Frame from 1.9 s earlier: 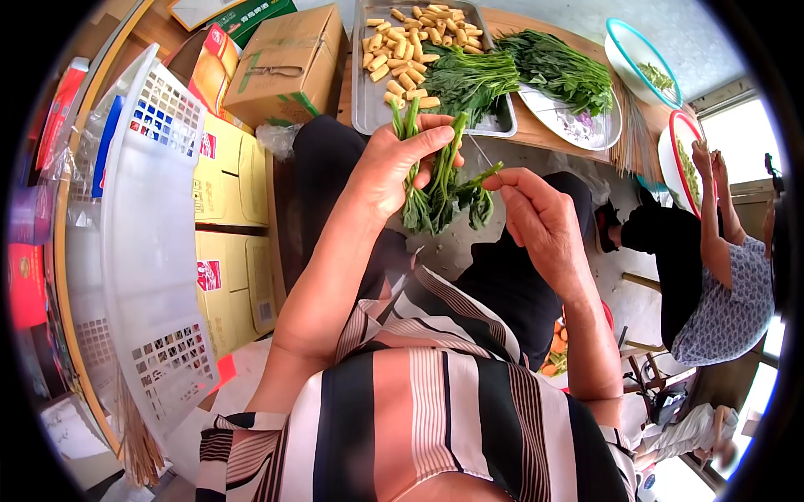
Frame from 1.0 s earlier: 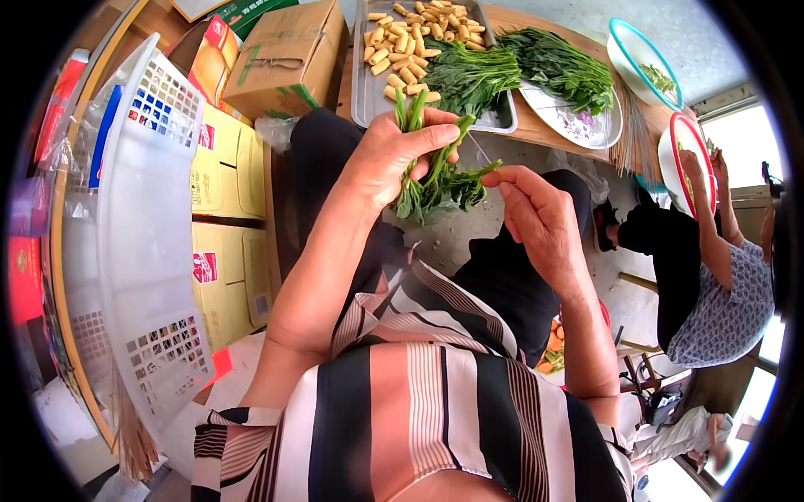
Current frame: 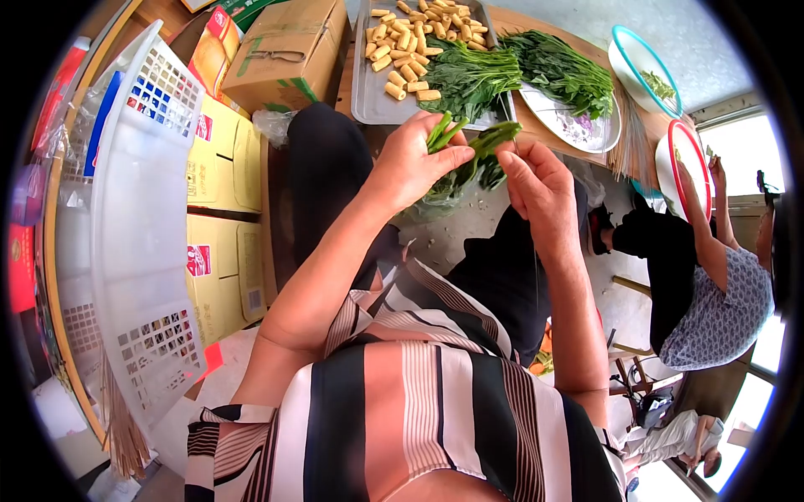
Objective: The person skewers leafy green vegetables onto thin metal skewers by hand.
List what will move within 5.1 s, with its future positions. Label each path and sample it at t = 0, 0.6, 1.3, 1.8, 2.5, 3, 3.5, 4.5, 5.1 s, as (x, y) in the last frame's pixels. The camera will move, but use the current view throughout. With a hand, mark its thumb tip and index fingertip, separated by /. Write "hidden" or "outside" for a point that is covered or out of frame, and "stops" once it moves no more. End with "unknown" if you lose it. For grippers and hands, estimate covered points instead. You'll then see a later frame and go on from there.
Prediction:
thin metal skewer with leafy greens: (513, 144) (517, 142) (522, 141) (496, 172) (492, 172) (488, 172) (510, 137) (532, 134) (494, 170)
bunch of leafy green stalks: (447, 157) (467, 150) (452, 167) (432, 163) (426, 157) (431, 168) (445, 174) (450, 163) (419, 164)
left hand: (470, 153)/(456, 145) (495, 154)/(499, 166) (485, 144)/(485, 139) (459, 119)/(463, 122) (457, 123)/(461, 126) (470, 150)/(469, 150) (484, 169)/(484, 174) (494, 158)/(493, 148) (446, 115)/(453, 118)
right hand: (506, 153)/(499, 155) (502, 141)/(498, 144) (518, 147)/(508, 152) (508, 191)/(491, 188) (504, 194)/(489, 192) (498, 193)/(482, 193) (490, 156)/(486, 144) (515, 147)/(511, 148) (506, 193)/(490, 190)

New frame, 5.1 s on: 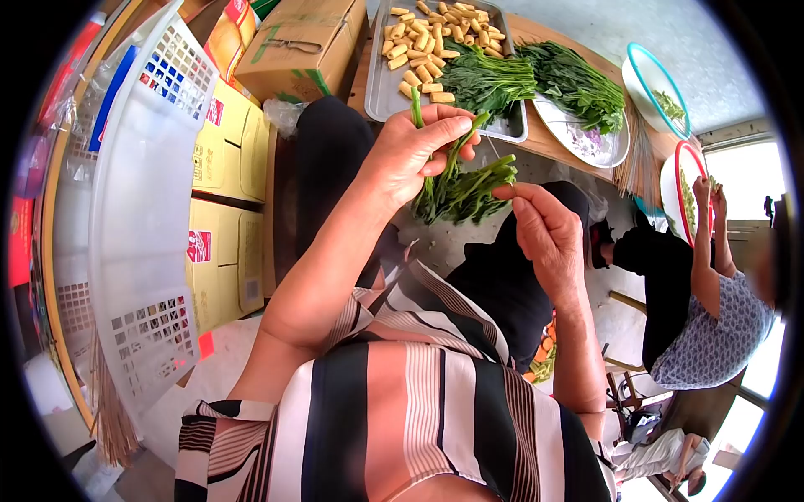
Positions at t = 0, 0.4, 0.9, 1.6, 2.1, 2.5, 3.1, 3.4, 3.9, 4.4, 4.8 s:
thin metal skewer with leafy greens: (507, 178) (506, 175) (505, 177) (501, 178) (526, 154) (534, 143) (504, 175) (503, 173) (504, 174) (516, 165) (519, 190)
bunch of leafy green stalks: (433, 166) (440, 165) (440, 165) (437, 168) (463, 162) (472, 184) (446, 153) (442, 154) (446, 163) hidden hidden
left hand: (465, 120)/(471, 123) (469, 126)/(475, 128) (471, 129)/(476, 128) (478, 147)/(484, 149) (478, 169)/(469, 155) (497, 170)/(501, 163) (468, 121)/(476, 121) (469, 124)/(474, 124) (473, 133)/(477, 131) (505, 152)/(512, 151) (505, 183)/(506, 180)
right hand: (518, 202)/(502, 197) (517, 200)/(502, 194) (516, 201)/(501, 194) (515, 204)/(501, 202) (510, 170)/(508, 168) (525, 159)/(517, 162) (518, 205)/(501, 197) (516, 203)/(499, 194) (519, 204)/(502, 196) (532, 198)/(510, 201) (525, 204)/(509, 214)

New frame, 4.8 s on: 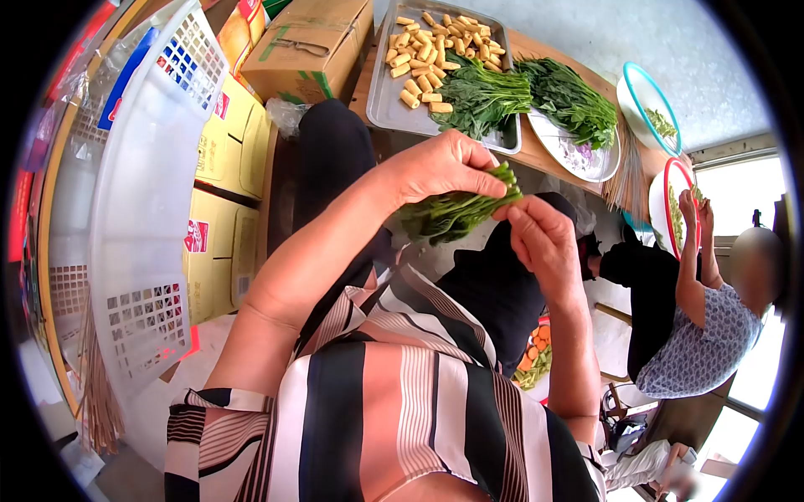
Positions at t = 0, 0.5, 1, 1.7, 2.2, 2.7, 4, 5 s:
thin metal skewer with leafy greens: (513, 195) (509, 186) (521, 196) (562, 186) (564, 186) (564, 187) (558, 192) (580, 135)
bunch of leafy green stalks: hidden hidden hidden (489, 87) (486, 89) (485, 88) (472, 56) (450, 149)
left hand: (500, 187)/(501, 186) (503, 193)/(508, 185) (513, 163)/(519, 159) (519, 105)/(518, 90) (517, 109)/(514, 96) (513, 93)/(509, 89) (498, 40)/(502, 36) (473, 107)/(478, 113)
right hand: (517, 208)/(502, 217) (517, 197)/(502, 209) (532, 206)/(520, 214) (571, 204)/(557, 208) (571, 206)/(557, 209) (569, 207)/(556, 210) (563, 206)/(551, 210) (568, 153)/(565, 154)

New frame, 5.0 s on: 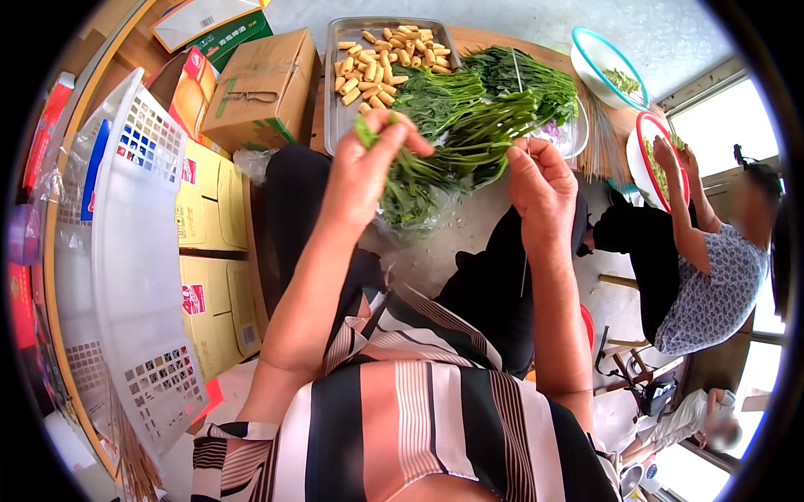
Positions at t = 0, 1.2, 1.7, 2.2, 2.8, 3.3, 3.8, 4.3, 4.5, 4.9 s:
thin metal skewer with leafy greens: (523, 125) (556, 154) (555, 151) (533, 166) (504, 169) (469, 217) (459, 216) stops
bunch of leafy green stalks: (394, 176) (405, 199) (408, 204) (413, 194) (436, 219) (392, 201) (386, 198) stops
left hand: (408, 129)/(415, 132) (421, 210)/(420, 209) (422, 211)/(423, 207) (420, 177)/(419, 172) (477, 204)/(473, 189) (410, 150)/(418, 148) (399, 148)/(411, 147) (403, 150)/(414, 150) (403, 152)/(414, 150) (406, 158)/(412, 152)
right hand: (514, 147)/(512, 149) (552, 166)/(549, 168) (551, 166)/(547, 167) (531, 180)/(530, 181) (494, 195)/(492, 194) (492, 243)/(474, 244) (481, 243)/(466, 244) stops

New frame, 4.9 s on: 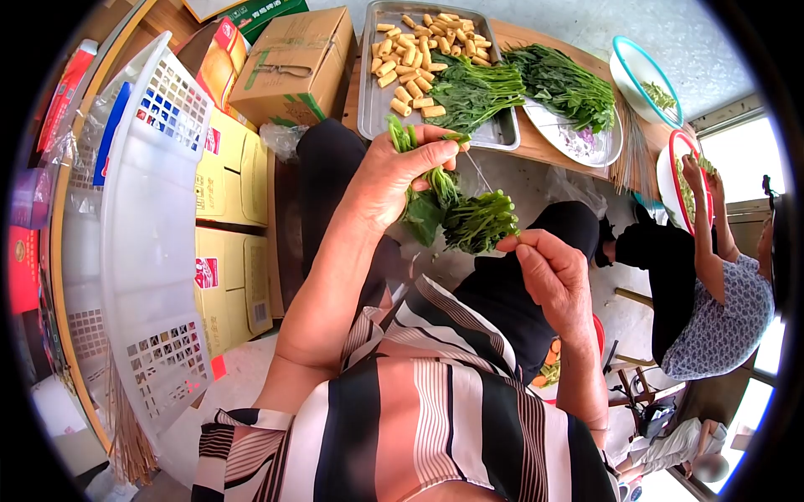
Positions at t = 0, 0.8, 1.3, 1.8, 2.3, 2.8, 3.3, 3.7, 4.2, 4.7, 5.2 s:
thin metal skewer with leafy greens: (500, 217) (519, 198) (497, 223) (494, 222) (490, 221) (529, 199) (501, 213) (482, 220) (483, 223) stops
bunch of leafy green stalks: (423, 186) (421, 200) (424, 198) (424, 199) (426, 206) (415, 203) (418, 203) (411, 204) (409, 203) (405, 197) (404, 198)
left hand: (452, 146)/(456, 141) (448, 157)/(464, 149) (448, 149)/(449, 148) (445, 152)/(448, 149) (454, 167)/(456, 164) (439, 152)/(447, 147) (446, 156)/(454, 167) (441, 157)/(463, 157) (435, 163)/(464, 170) (439, 163)/(463, 184) (441, 166)/(462, 189)
right hand: (524, 248)/(506, 250) (536, 222)/(518, 226) (518, 251)/(503, 255) unknown

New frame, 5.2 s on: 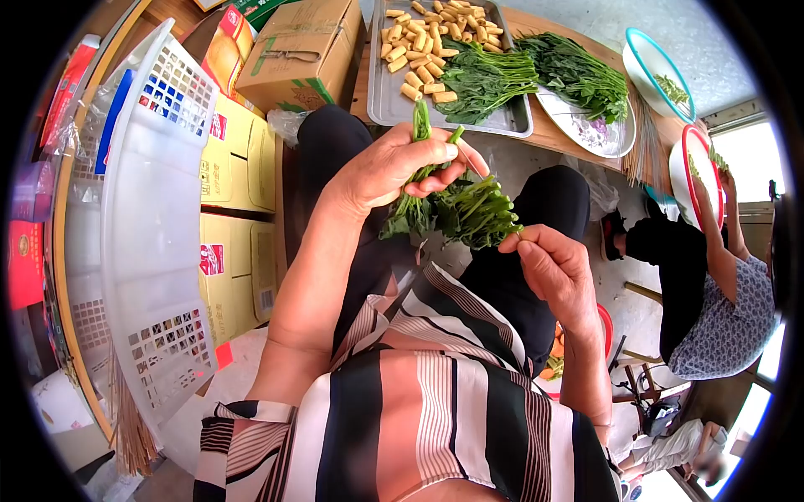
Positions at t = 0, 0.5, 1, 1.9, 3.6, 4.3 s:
thin metal skewer with leafy greens: (501, 211) (499, 210) (519, 185) (537, 156) (510, 202) (509, 203)
bunch of leafy green stalks: (416, 181) (416, 181) (434, 170) (468, 209) (433, 175) (432, 178)
left hand: (455, 148)/(476, 173) (459, 152)/(477, 175) (458, 134)/(475, 130) (494, 170)/(507, 188) (459, 131)/(470, 131) (463, 139)/(471, 138)
right hand: (523, 244)/(507, 252) (521, 238)/(502, 248) (533, 210)/(514, 219) (532, 180)/(530, 180) (532, 237)/(514, 237) (531, 240)/(513, 242)

